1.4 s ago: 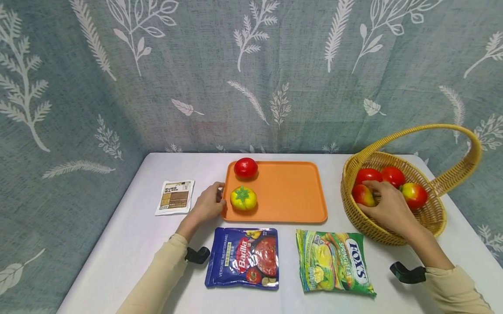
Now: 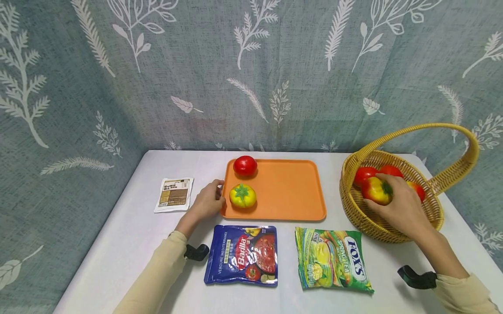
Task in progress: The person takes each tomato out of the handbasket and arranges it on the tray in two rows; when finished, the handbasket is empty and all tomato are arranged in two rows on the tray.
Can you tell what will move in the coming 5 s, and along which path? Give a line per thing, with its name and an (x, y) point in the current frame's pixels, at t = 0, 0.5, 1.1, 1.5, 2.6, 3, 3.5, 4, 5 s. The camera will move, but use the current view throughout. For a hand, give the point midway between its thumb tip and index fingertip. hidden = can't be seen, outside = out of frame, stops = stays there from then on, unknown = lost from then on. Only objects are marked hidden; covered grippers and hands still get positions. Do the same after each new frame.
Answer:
yellow-red tomato with green stem: (377, 190) (376, 191) (368, 189) (360, 191) (322, 186) (310, 181) (298, 175) (286, 169) (272, 164)
right hand: (363, 188) (361, 190) (352, 189) (345, 191) (308, 185) (296, 182) (285, 174) (273, 169) (260, 165)

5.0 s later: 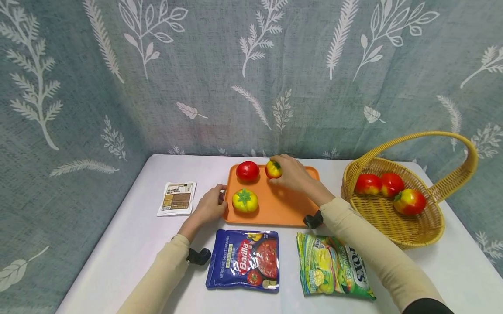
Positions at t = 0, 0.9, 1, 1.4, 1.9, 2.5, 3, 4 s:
right hand: (262, 170) (263, 170) (262, 169) (266, 170) (275, 178) (291, 188) (300, 198) (332, 200)

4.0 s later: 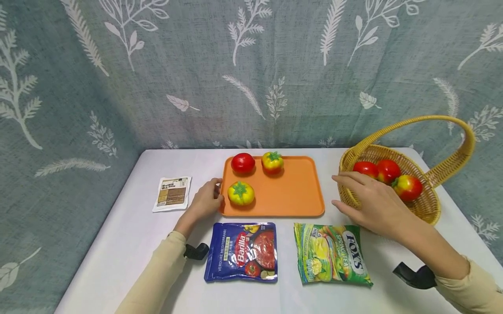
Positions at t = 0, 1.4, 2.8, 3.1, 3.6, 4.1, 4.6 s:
yellow-red tomato with green stem: (407, 188) hidden (402, 188) (401, 188) (402, 188) (401, 189) (393, 187)
right hand: (327, 190) (363, 185) (384, 184) (389, 190) (391, 191) (391, 190) (382, 187)

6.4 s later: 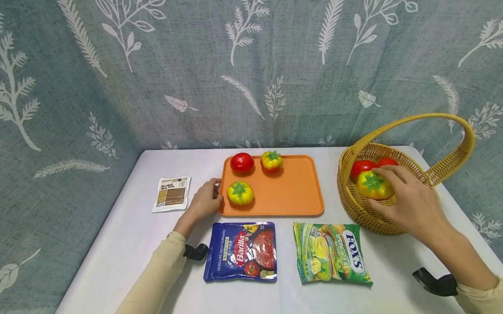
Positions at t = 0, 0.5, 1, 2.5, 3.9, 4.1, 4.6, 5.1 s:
yellow-red tomato with green stem: (375, 185) (365, 188) (352, 190) (316, 192) (292, 191) (288, 191) (283, 190) (279, 191)
right hand: (364, 187) (355, 192) (341, 193) (306, 194) (281, 192) (277, 192) (273, 191) (269, 191)

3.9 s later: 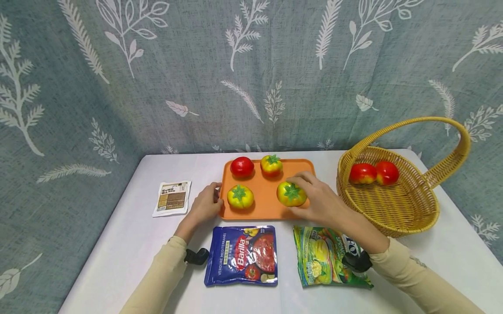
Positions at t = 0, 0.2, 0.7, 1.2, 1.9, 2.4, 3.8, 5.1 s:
yellow-red tomato with green stem: (292, 194) (288, 194) (283, 193) (279, 194) stops
right hand: (281, 194) (277, 195) (272, 194) (269, 194) (264, 194) (265, 195) (296, 207) (333, 201)

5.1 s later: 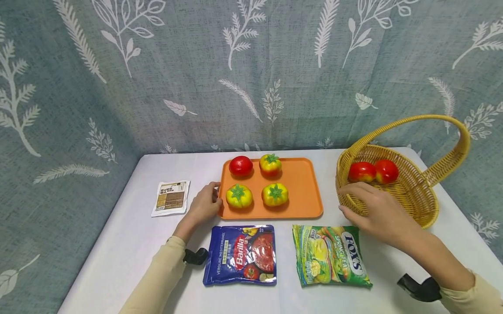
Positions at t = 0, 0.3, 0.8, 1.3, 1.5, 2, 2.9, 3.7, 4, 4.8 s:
right hand: (332, 200) (337, 197) (348, 185) (361, 177) (366, 173) (370, 167) (371, 159) (371, 171) (369, 172) (377, 165)

